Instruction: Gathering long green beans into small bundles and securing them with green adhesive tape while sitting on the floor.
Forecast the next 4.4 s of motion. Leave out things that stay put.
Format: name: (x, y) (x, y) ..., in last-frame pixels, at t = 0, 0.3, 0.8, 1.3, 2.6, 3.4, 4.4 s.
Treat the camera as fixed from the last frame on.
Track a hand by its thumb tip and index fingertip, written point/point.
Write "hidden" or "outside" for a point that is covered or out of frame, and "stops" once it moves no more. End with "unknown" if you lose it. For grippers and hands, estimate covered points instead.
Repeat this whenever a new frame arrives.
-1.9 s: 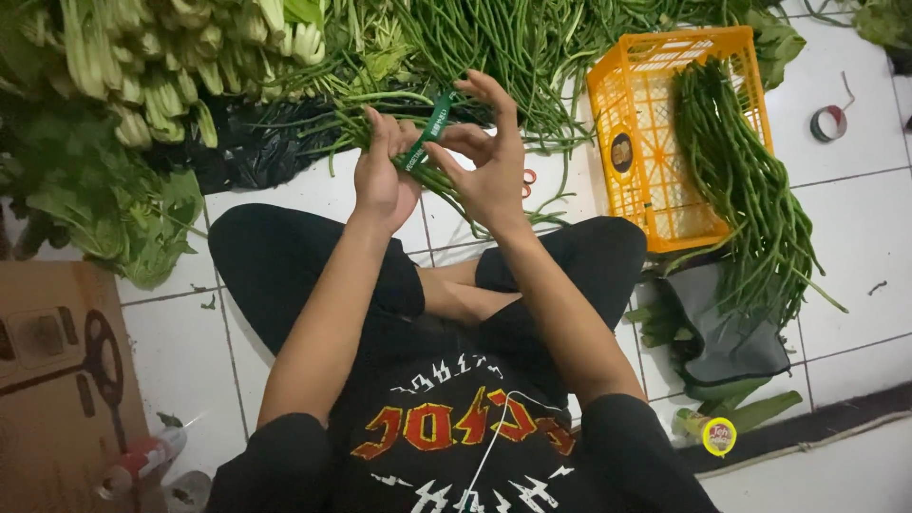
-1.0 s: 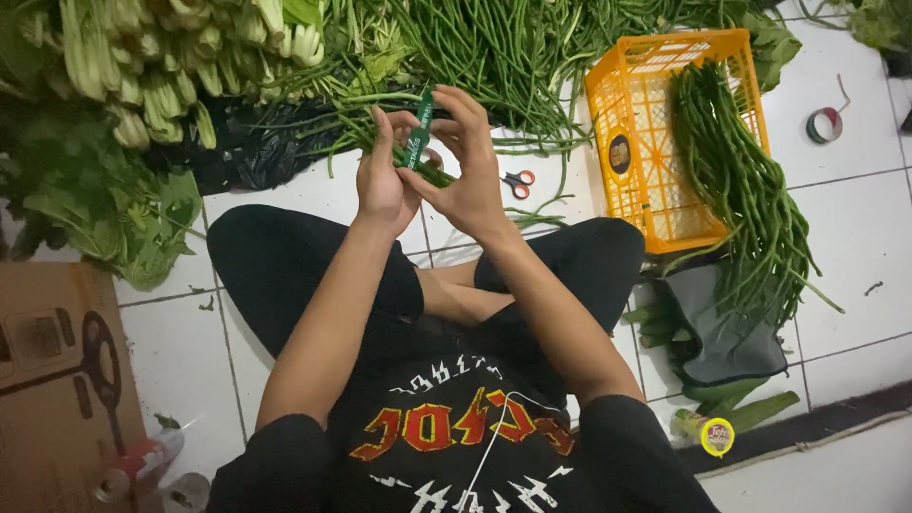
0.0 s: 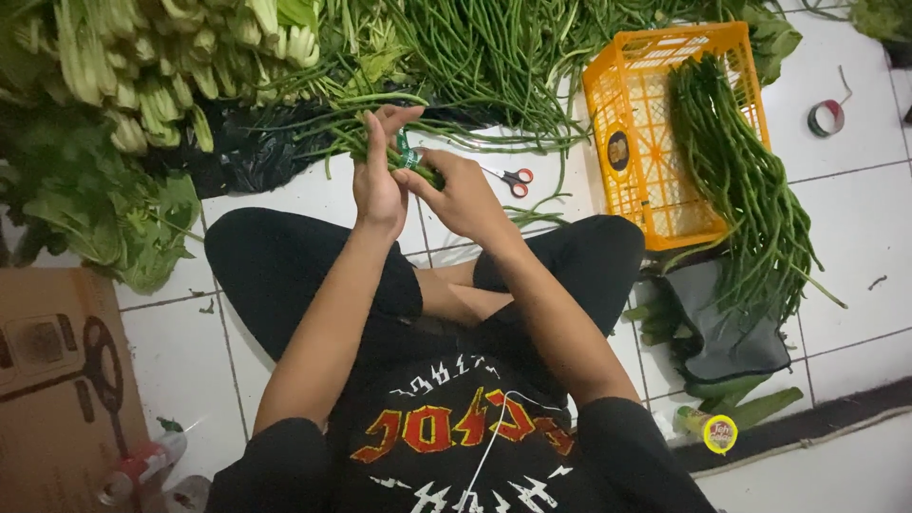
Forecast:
small bundle of long green beans: (422, 171) (422, 169) (430, 169) (454, 146) (441, 143) (435, 158) (433, 206)
strip of green printed tape: (406, 151) (414, 159) (422, 163) (458, 151) (438, 145) (433, 156) (431, 205)
left hand: (368, 115)/(416, 101) (385, 118)/(433, 119) (410, 127)/(435, 133) (431, 165)/(429, 153) (430, 157)/(418, 169) (451, 161)/(439, 155) (444, 221)/(425, 202)
right hand: (395, 173)/(420, 175) (401, 176)/(427, 187) (412, 177)/(435, 187) (446, 154)/(462, 190) (435, 155)/(446, 166) (431, 163)/(433, 162) (430, 219)/(428, 214)

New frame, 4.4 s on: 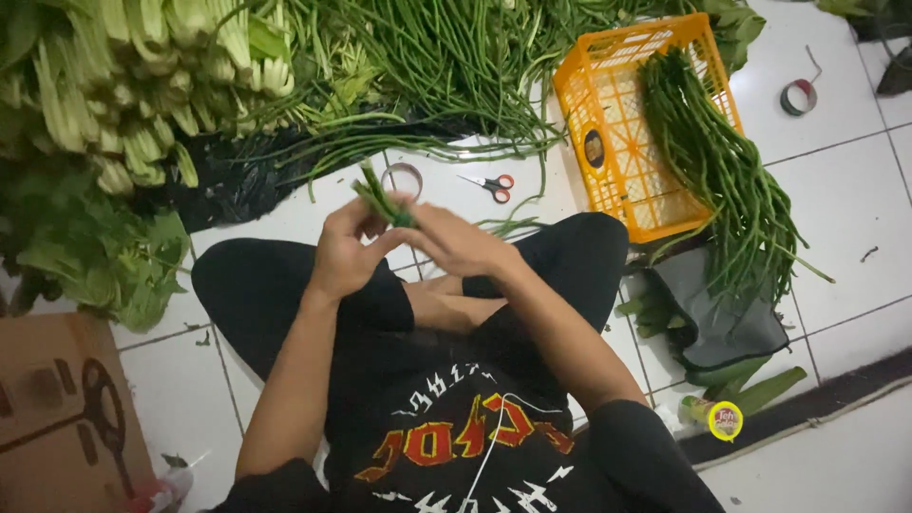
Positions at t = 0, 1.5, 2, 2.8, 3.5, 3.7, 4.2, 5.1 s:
small bundle of long green beans: (403, 218) outside (776, 151) (795, 164) stops
left hand: (417, 232)/(397, 216) (445, 240)/(444, 229) (428, 239)/(430, 230) (439, 245)/(436, 234) (449, 244)/(445, 231) (449, 243)/(444, 230) (435, 245)/(421, 241) (436, 264)/(410, 262)
right hand: (402, 231)/(402, 227) outside (781, 127)/(795, 96) (633, 166)/(636, 152) (551, 212)/(547, 208) stops

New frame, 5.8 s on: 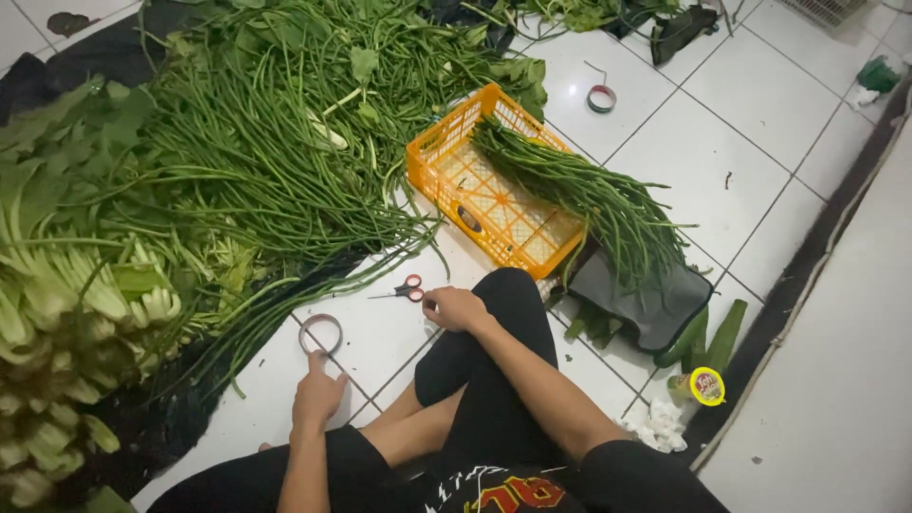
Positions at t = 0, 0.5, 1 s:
thin roll of tape: (321, 335) (337, 341) (337, 349)
left hand: (343, 377)/(322, 353) (338, 371)/(330, 363) (335, 376)/(330, 372)

